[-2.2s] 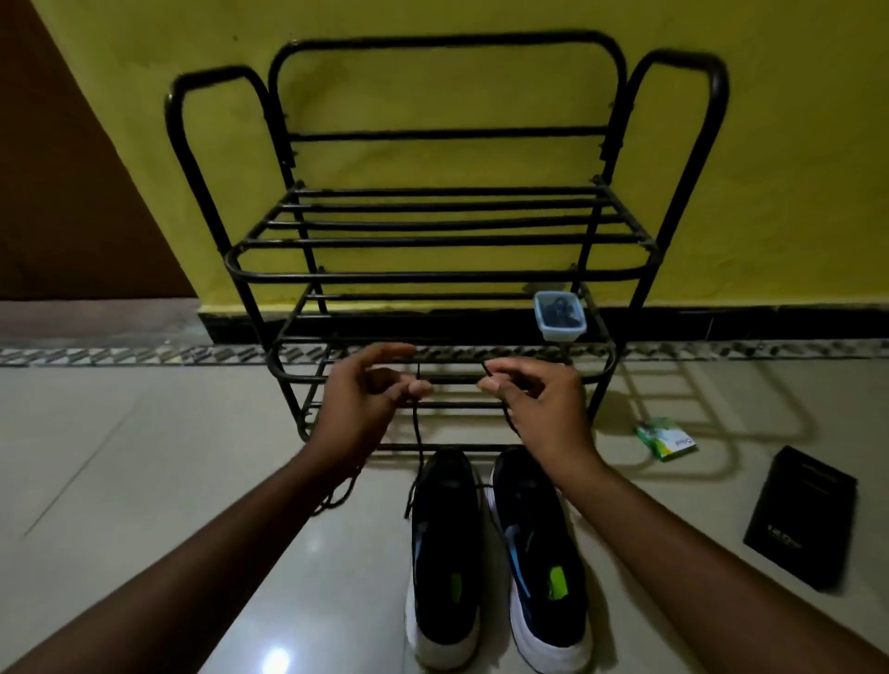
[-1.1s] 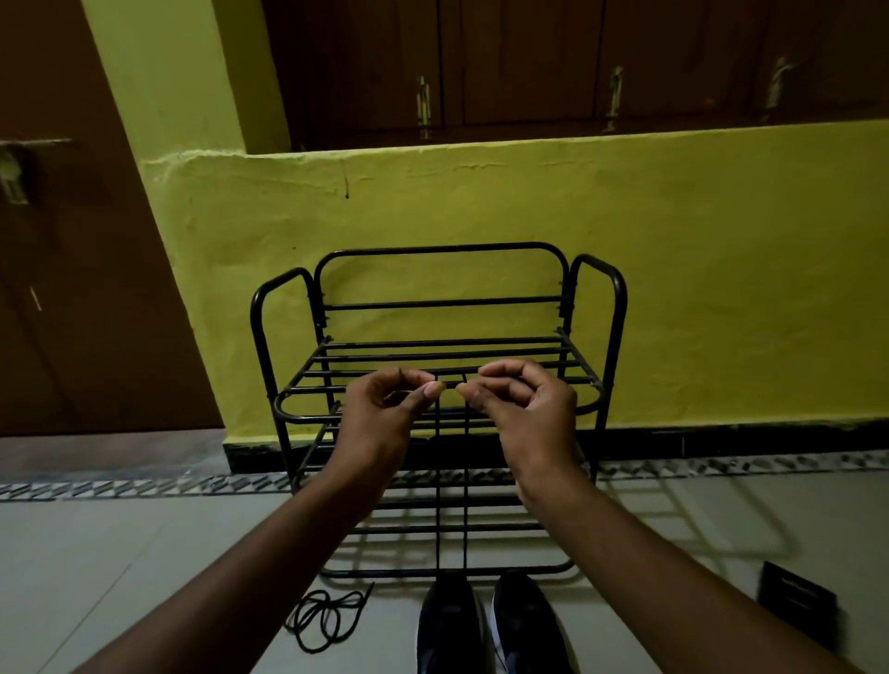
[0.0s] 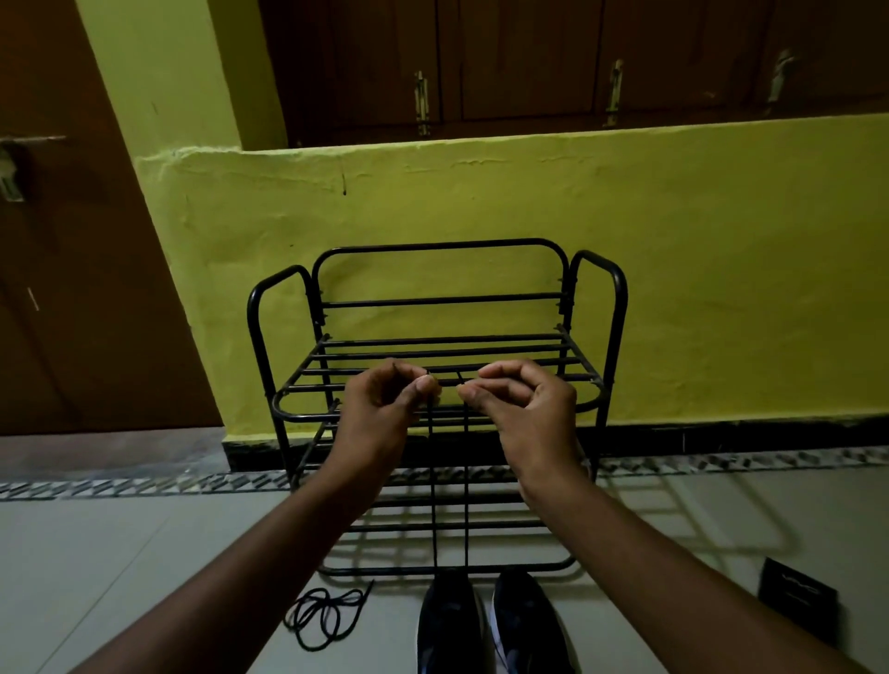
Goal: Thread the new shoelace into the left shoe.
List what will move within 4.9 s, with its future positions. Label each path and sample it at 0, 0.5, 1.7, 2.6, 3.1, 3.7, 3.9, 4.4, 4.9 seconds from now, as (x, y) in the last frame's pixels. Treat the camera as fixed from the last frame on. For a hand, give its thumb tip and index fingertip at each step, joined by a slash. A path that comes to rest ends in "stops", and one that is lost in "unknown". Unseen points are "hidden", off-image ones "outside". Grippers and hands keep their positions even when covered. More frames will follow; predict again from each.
black shoelace: (433, 477) (494, 525) (439, 617) (435, 623) (434, 622) (416, 605) (407, 618) (404, 614) (410, 668)
black sneaker with white sole: (451, 630) (451, 630) (445, 671) (441, 673) stops
left hand: (427, 379)/(431, 382) (411, 473)/(413, 477) (428, 634)/(435, 625) (427, 635)/(437, 624) (430, 623)/(436, 623) (404, 598)/(408, 600) (386, 577)/(389, 577) (381, 554)/(386, 572) (405, 669)/(396, 665)
right hand: (463, 390)/(480, 377) (470, 450)/(468, 448) (451, 616)/(445, 611) (449, 622)/(438, 620) (447, 619)/(438, 613) (455, 660)/(453, 626) (466, 666)/(455, 623) (471, 667)/(459, 622) (469, 672)/(459, 618)

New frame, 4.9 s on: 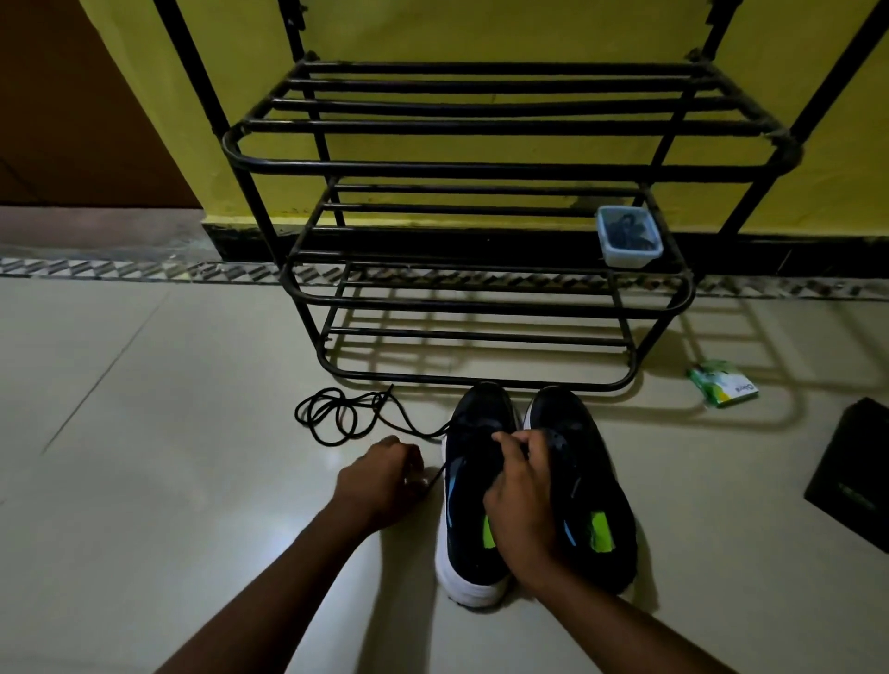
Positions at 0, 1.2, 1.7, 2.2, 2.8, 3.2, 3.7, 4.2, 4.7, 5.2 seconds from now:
black shoelace: (435, 475) (464, 420) (493, 438) (498, 440) (498, 441) (527, 407) (518, 398) (520, 410) (528, 407) (533, 394)
left hand: (430, 476)/(419, 471) (462, 420)/(468, 416) (483, 437)/(484, 439) (491, 442)/(492, 439) (491, 443)/(489, 441) (492, 443)/(480, 427) (482, 442)/(492, 416) (476, 447)/(473, 444) (485, 447)/(480, 439) (517, 442)/(522, 397)
right hand: (502, 486)/(494, 436) (507, 447)/(507, 427) (509, 447)/(513, 431) (508, 447)/(513, 431) (516, 437)/(511, 416) (553, 389)/(560, 374) (540, 375)/(529, 385) (519, 402)/(529, 407) (519, 391)/(525, 395) (541, 358)/(550, 368)

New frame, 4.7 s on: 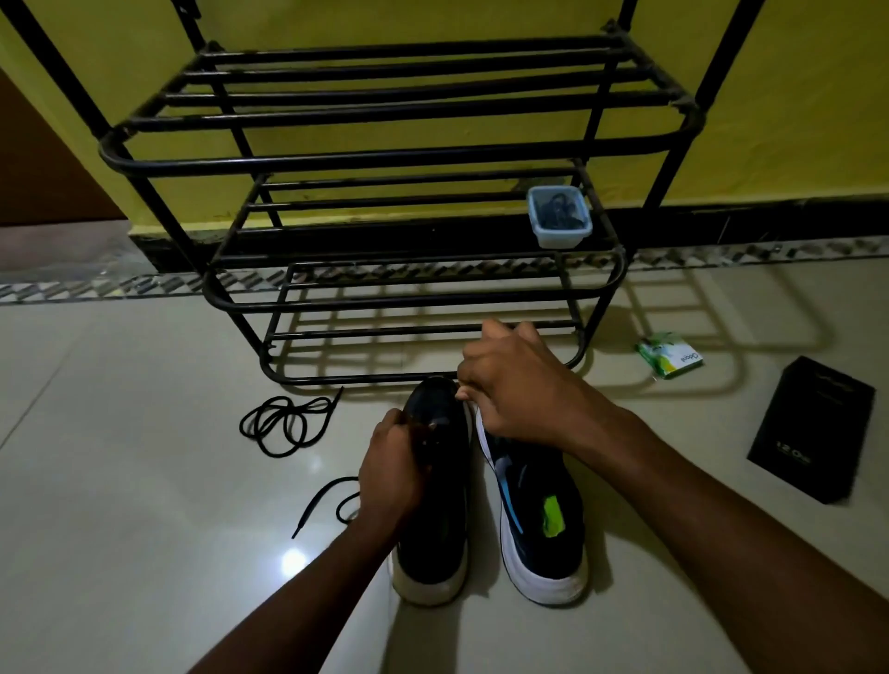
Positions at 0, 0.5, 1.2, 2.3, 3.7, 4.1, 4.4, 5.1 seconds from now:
black shoelace: (463, 400) (469, 386) (425, 364) (446, 417) (417, 438) (417, 438) (390, 429) (359, 473)
left hand: (434, 443)/(430, 435) (459, 435)/(463, 389) (384, 366)/(391, 361) (410, 443)/(414, 444) (405, 438)/(417, 447) (408, 443)/(410, 445) (367, 417)/(371, 417) (341, 395)/(344, 413)
right hand: (451, 385)/(459, 387) (469, 348)/(481, 358) (530, 384)/(519, 384) (459, 413)/(458, 417) (423, 443)/(424, 433) (421, 438)/(423, 428) (435, 470)/(437, 449) (455, 465)/(451, 444)

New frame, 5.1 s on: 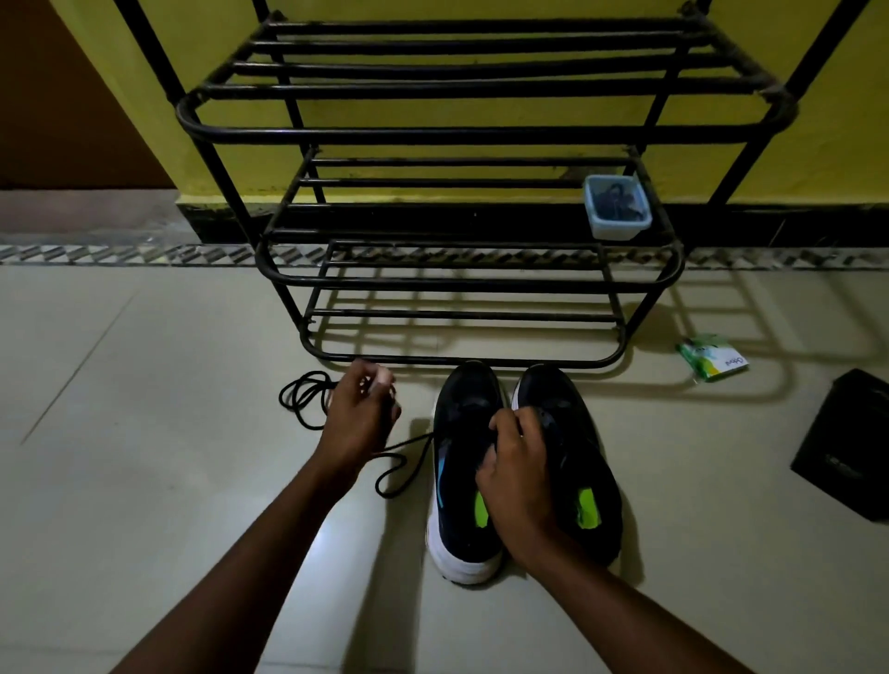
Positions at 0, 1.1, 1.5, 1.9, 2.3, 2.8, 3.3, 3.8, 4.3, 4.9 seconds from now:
black shoelace: (400, 450) (429, 419) (413, 389) (408, 422) (420, 428) (475, 409) (490, 421) (491, 423) (492, 421) (483, 418)
left hand: (386, 373)/(388, 391) (437, 394)/(439, 393) (371, 406)/(376, 399) (357, 459)/(364, 457) (415, 408)/(415, 418) (470, 420)/(469, 416) (482, 425)/(478, 424) (484, 427)/(484, 433) (483, 428)/(489, 428) (479, 436)/(474, 418)
right hand: (493, 450)/(491, 429) (444, 419)/(442, 370) (470, 370)/(473, 372) (500, 363)/(495, 373) (473, 431)/(483, 410) (501, 430)/(493, 421) (504, 431)/(501, 423) (503, 429)/(501, 420) (502, 428)/(499, 424) (508, 418)/(487, 410)

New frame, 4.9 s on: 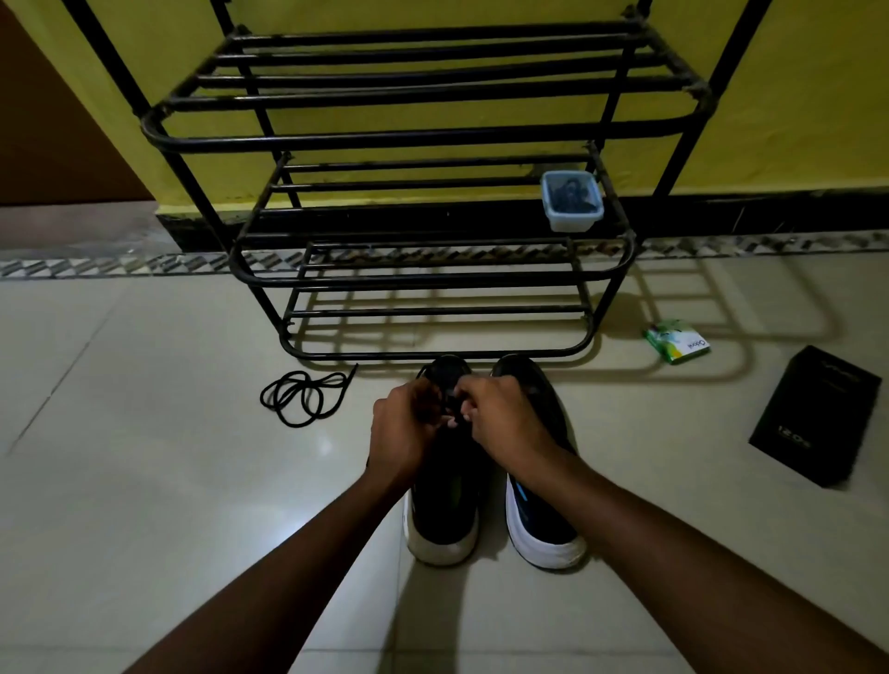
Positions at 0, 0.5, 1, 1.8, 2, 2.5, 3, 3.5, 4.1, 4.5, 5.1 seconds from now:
black shoelace: (453, 406) (483, 387) (482, 405) (483, 413) (478, 407) (479, 374) (456, 357) (460, 360) (467, 394) (434, 412) (428, 417)
left hand: (450, 423)/(444, 406) (449, 428)/(426, 388) (449, 426)/(428, 393) (444, 424)/(428, 389) (445, 426)/(428, 388) (483, 404)/(484, 381) (423, 361)/(422, 360) (429, 380)/(426, 365) (431, 431)/(429, 426) (417, 431)/(425, 431) (417, 431)/(425, 427)
right hand: (476, 404)/(457, 398) (519, 375)/(496, 366) (489, 395)/(488, 404) (497, 407)/(495, 404) (481, 395)/(489, 401) (485, 345)/(483, 355) (517, 365)/(507, 376) (510, 392)/(527, 413) (479, 398)/(473, 404) (441, 419)/(450, 410) (436, 420)/(439, 414)

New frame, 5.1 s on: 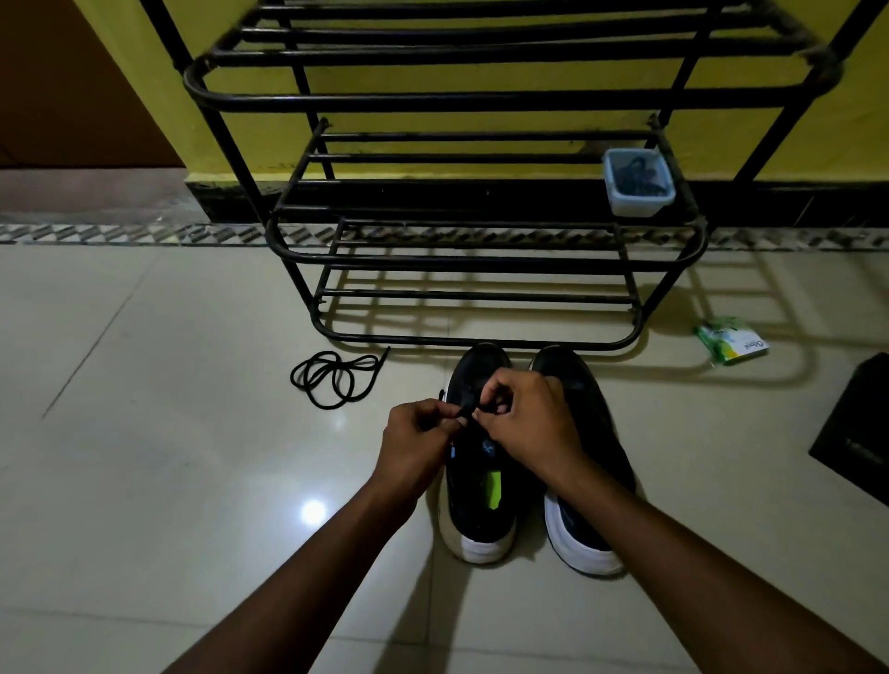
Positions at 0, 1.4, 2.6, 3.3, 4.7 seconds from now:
black shoelace: (469, 409) (461, 416) (457, 428) (422, 387) (492, 413)
left hand: (457, 423)/(466, 419) (440, 421)/(448, 411) (454, 433)/(452, 425) (385, 398)/(394, 395) (495, 420)/(492, 418)
right hand: (478, 413)/(482, 407) (479, 437)/(483, 413) (506, 444)/(500, 420) (463, 372)/(465, 371) (511, 422)/(513, 410)

